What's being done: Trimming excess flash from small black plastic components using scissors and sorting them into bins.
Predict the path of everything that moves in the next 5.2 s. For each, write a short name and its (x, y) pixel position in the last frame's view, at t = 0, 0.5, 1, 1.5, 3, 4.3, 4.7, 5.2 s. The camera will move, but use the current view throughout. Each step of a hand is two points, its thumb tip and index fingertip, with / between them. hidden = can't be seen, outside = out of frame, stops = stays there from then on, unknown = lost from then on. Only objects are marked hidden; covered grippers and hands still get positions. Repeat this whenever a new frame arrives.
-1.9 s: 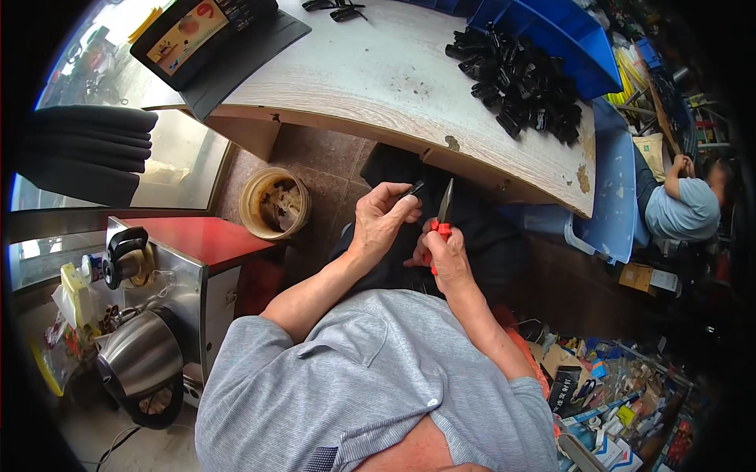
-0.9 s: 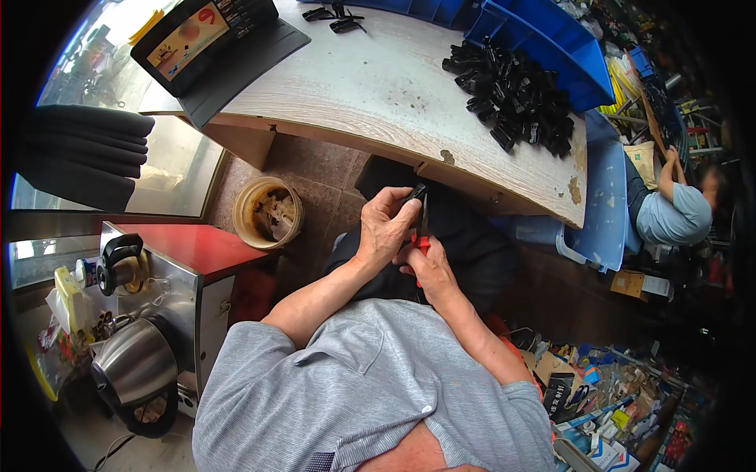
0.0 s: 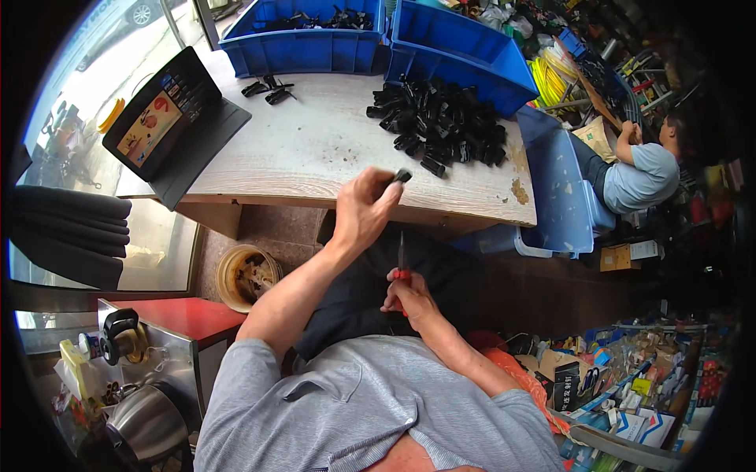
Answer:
red-handled needle-nose pliers: (400, 271) (408, 272) (408, 272) (414, 260) (416, 262) (420, 259) (416, 262) (409, 264)
small black plastic part: (278, 96) (291, 102) (303, 109) (390, 215) (390, 276) (389, 275) (387, 280) (377, 256)
left hand: (397, 183)/(392, 177) (297, 104)/(292, 86) (297, 121)/(296, 111) (390, 228)/(388, 203) (397, 261)/(398, 267) (392, 288)/(396, 263) (394, 292)/(391, 269) (378, 263)/(373, 254)
right hand: (391, 282)/(387, 279) (398, 281)/(395, 280) (396, 280)/(394, 280) (408, 256)/(398, 264) (402, 270)/(403, 269) (406, 260)/(405, 264) (401, 262)/(400, 264) (398, 264)/(398, 273)

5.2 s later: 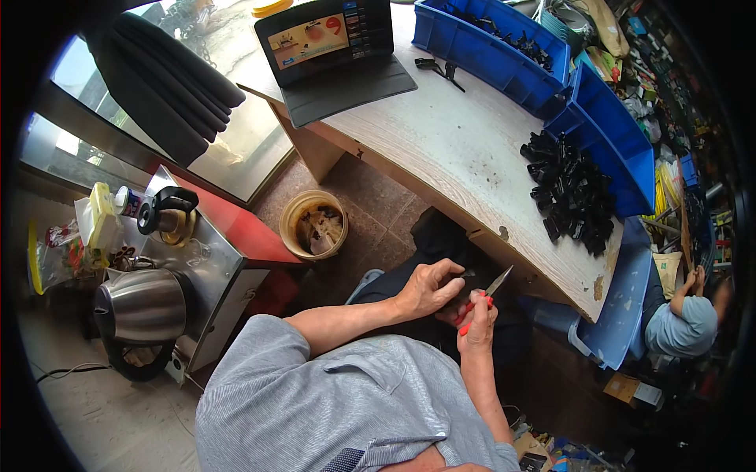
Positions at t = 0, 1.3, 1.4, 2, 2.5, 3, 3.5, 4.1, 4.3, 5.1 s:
red-handled needle-nose pliers: (484, 297) (463, 296) (463, 296) (460, 297) (477, 303) (476, 303) (475, 302) (475, 296) (474, 296) (484, 292)
small black plastic part: (465, 276) (472, 253) (472, 253) (469, 258) hidden hidden hidden hidden hidden hidden
small black plastic part: (424, 64) (424, 64) (424, 64) (424, 64) (424, 64) (424, 64) (433, 72) (443, 81) (445, 82) (474, 236)
left hand: (461, 282)/(460, 272) (467, 260)/(468, 252) (467, 260)/(468, 252) (466, 262)/(464, 255) (601, 218)/(605, 174) (595, 455)/(624, 443) (444, 85)/(447, 66) (439, 84)/(438, 76) (439, 83)/(443, 78) (471, 249)/(471, 232)
right hand: (476, 292)/(470, 300) (448, 298)/(444, 292) (448, 299)/(443, 295) (448, 302)/(442, 306) (465, 306)/(460, 303) (467, 303)/(463, 303) (467, 301)/(461, 303) (465, 296)/(460, 299) (465, 295)/(460, 299) (471, 291)/(465, 291)

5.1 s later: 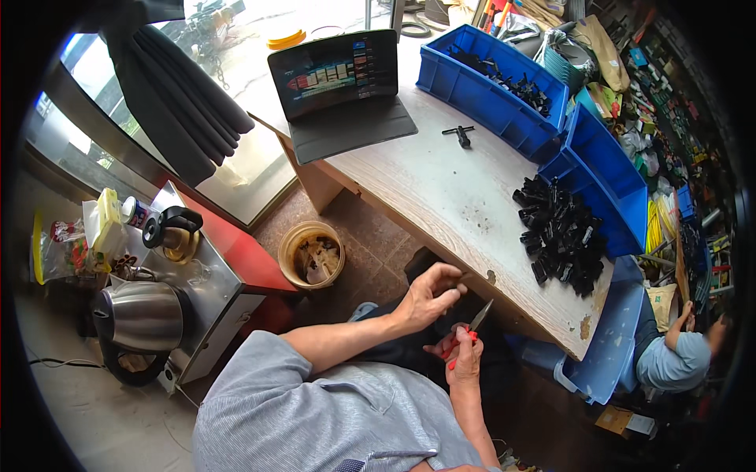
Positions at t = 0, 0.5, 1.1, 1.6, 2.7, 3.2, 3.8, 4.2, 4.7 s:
red-handled needle-nose pliers: (470, 332) (471, 333) (472, 336) (468, 336) (473, 331) (468, 331) (463, 333) (452, 332) (450, 333)
small black plastic part: (462, 280) (460, 312) (453, 333) (449, 332) (448, 328) (446, 335) (454, 302) (463, 292) (461, 294)
left hand: (459, 291)/(460, 275) (458, 314)/(461, 297) (458, 316)/(461, 316) (455, 325)/(452, 328) (433, 337)/(453, 323) (438, 347)/(452, 327) (449, 307)/(451, 298) (457, 298)/(459, 290) (457, 301)/(457, 293)
right hand: (458, 330)/(452, 330) (458, 331)/(455, 330) (458, 333)/(459, 330) (453, 334)/(454, 336) (461, 324)/(456, 330) (457, 326)/(451, 329) (450, 336)/(444, 338) (440, 336)/(438, 324) (437, 338)/(435, 326)

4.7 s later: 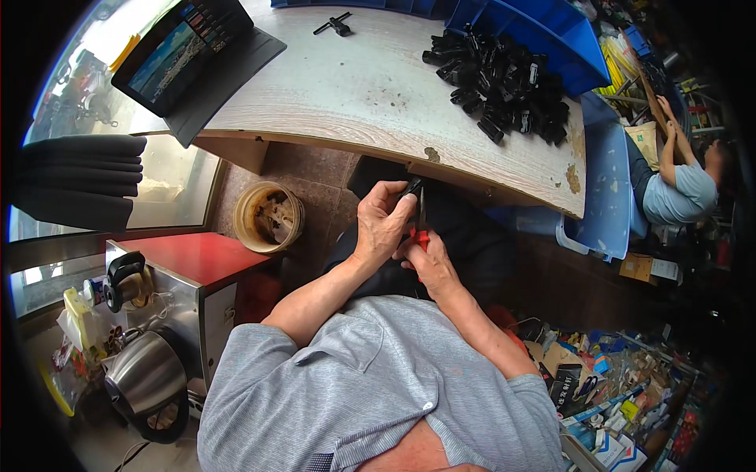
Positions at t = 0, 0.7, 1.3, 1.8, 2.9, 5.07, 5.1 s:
red-handled needle-nose pliers: (422, 234) (423, 238) (431, 235) (451, 242) (462, 227) (446, 241) (445, 242)
small black plastic part: (340, 27) (340, 27) (340, 27) (340, 27) (436, 235) (418, 250) (417, 250)
left hand: (411, 196)/(409, 187) (413, 201)/(411, 193) (419, 189)/(415, 180) (383, 30)/(391, 6) (430, 228)/(438, 213) (422, 238)/(424, 247) (423, 237)/(424, 247)
right hand: (410, 245)/(404, 232) (407, 247)/(404, 241) (419, 247)/(413, 241) (439, 245)/(436, 245) (445, 225)/(442, 229) (428, 245)/(431, 248) (428, 245)/(430, 248)

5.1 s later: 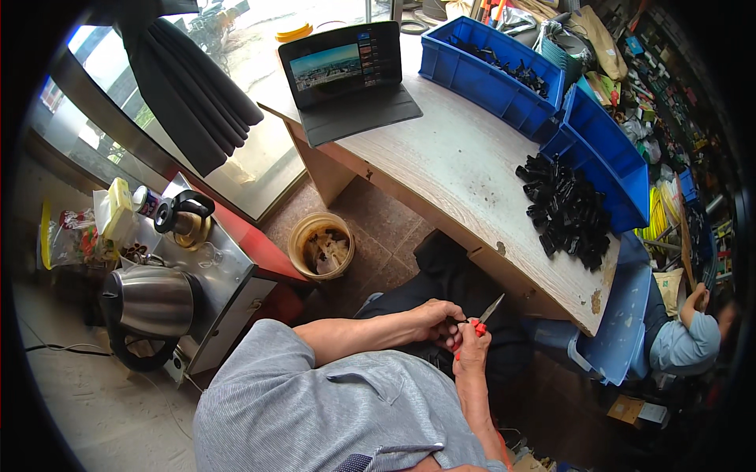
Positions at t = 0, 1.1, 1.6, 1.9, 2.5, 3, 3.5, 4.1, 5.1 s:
red-handled needle-nose pliers: (478, 324) (489, 319) (485, 324) (481, 314) (463, 319) stops
small black plastic part: (455, 322) (464, 319) (461, 327) (462, 292) (475, 277) (477, 278) (478, 278) (478, 280) (485, 273)
left hand: (461, 315)/(459, 323) (455, 330)/(469, 311) (459, 334)/(464, 319) (454, 302)/(453, 295) (468, 283)/(468, 278) (471, 284)/(469, 281) (472, 283)/(468, 280) (473, 288)/(470, 282) (476, 277)/(473, 273)
right hand: (463, 322)/(464, 326) (480, 313)/(477, 316) (477, 317)/(475, 319) (470, 312)/(464, 317) (449, 319)/(448, 313) (445, 321)/(445, 311) (446, 322)/(448, 312) (449, 320)/(446, 315) (454, 322)/(449, 316)

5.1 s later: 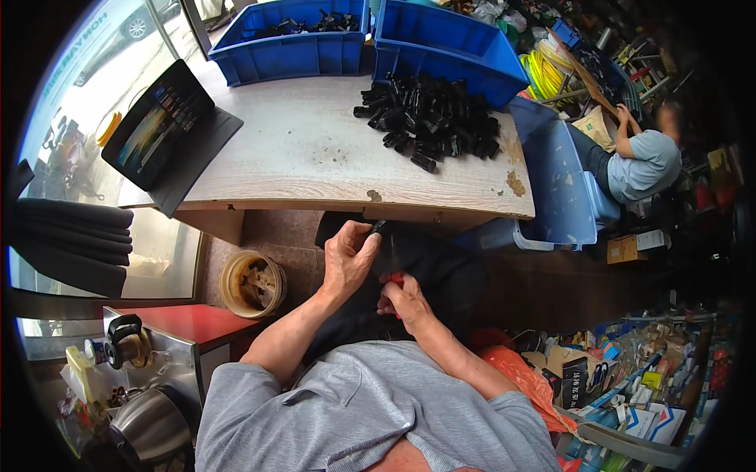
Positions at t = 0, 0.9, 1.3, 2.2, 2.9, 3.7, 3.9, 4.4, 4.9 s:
red-handled needle-nose pliers: (393, 274) (403, 262) (393, 239) (340, 122) (339, 109) (341, 108) stops
small black plastic part: (378, 228) (403, 227) (383, 199) hidden hidden hidden hidden hidden hidden
left hand: (376, 234)/(372, 232) (411, 239)/(408, 230) (384, 208)/(382, 202) (254, 82)/(237, 65) (330, 53)/(331, 24) (352, 56)/(356, 28) (357, 49)/(363, 26) (356, 55)/(365, 32) (346, 56)/(363, 36)
right hand: (386, 284)/(380, 282) (387, 272)/(385, 280) (381, 250)/(378, 254) (329, 136)/(327, 141) (330, 120)/(324, 124) (331, 119)/(324, 123) (334, 116)/(327, 121) stops

